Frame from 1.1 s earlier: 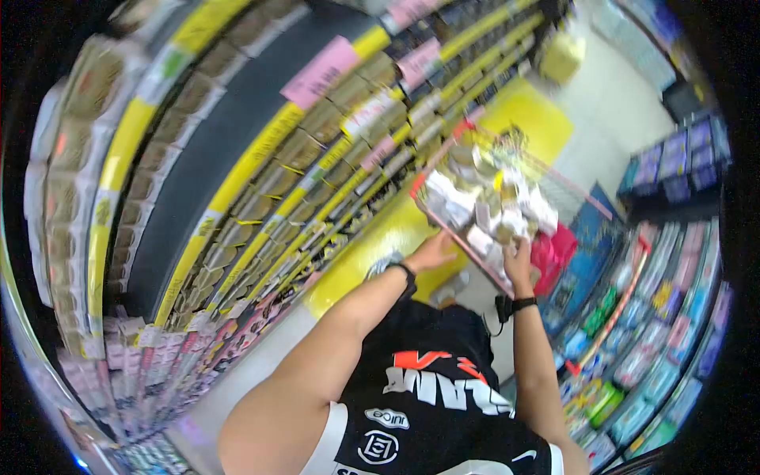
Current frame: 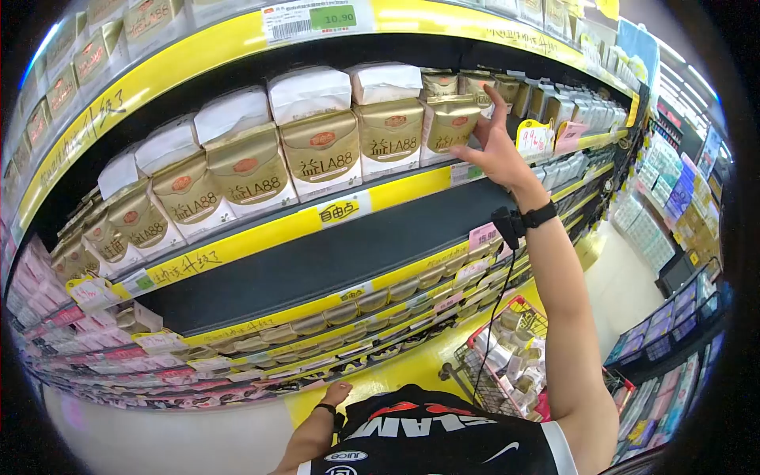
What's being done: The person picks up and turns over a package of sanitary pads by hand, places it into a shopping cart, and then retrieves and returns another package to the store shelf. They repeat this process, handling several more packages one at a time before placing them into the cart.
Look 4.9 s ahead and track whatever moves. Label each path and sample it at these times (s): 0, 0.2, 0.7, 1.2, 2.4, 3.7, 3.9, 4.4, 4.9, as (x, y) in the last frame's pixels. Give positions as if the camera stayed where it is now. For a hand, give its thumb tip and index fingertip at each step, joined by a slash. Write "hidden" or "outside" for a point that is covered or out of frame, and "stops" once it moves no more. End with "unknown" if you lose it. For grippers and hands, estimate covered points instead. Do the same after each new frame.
gold and white sanitary pad package: (451, 127) (457, 128) (531, 203) (489, 335) (528, 361) (524, 372) (522, 372) (519, 370) (528, 360)
left hand: (354, 386)/(350, 386) (355, 394)/(351, 395) (368, 381)/(366, 381) (484, 371)/(486, 310) (533, 380)/(548, 355) (536, 390)/(546, 356) (536, 389)/(545, 355) (534, 388)/(540, 354) (521, 381)/(531, 337)
right hand: (452, 149)/(481, 89) (462, 139)/(474, 95) (550, 196)/(528, 176) (510, 328)/(490, 315) (536, 342)/(516, 339) (529, 352)/(510, 355) (525, 353)/(507, 354) (524, 352)/(502, 351) (539, 356)/(519, 350)

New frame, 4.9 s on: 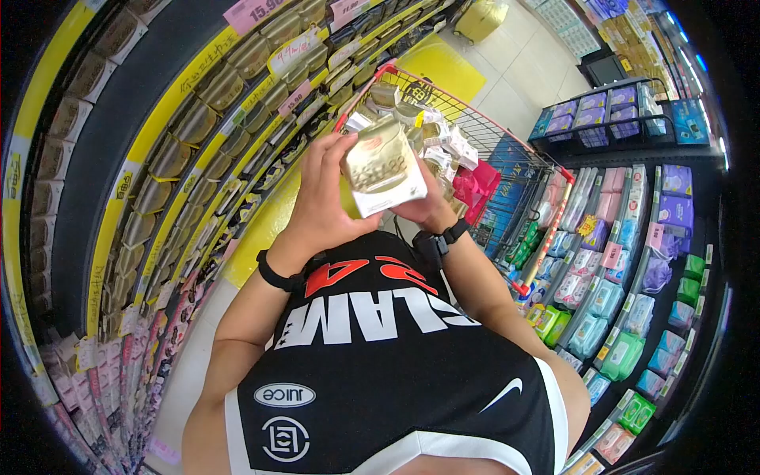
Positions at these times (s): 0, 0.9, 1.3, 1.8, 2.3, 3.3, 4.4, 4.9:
gold and white sanitary pad package: (382, 167) (381, 163) (390, 172) (384, 180) (382, 186) (394, 202) (512, 177) (508, 167)
left hand: (375, 207)/(357, 136) (375, 203)/(344, 125) (385, 210)/(362, 136) (390, 220)/(367, 136) (388, 214)/(361, 141) (411, 233)/(405, 158) (471, 236)/(487, 203) (467, 235)/(477, 210)
right hand: (408, 153)/(370, 149) (409, 147)/(378, 137) (423, 155)/(374, 150) (399, 169)/(365, 152) (410, 166)/(364, 149) (389, 174)/(372, 180) (514, 185)/(502, 178) (496, 182)/(488, 183)

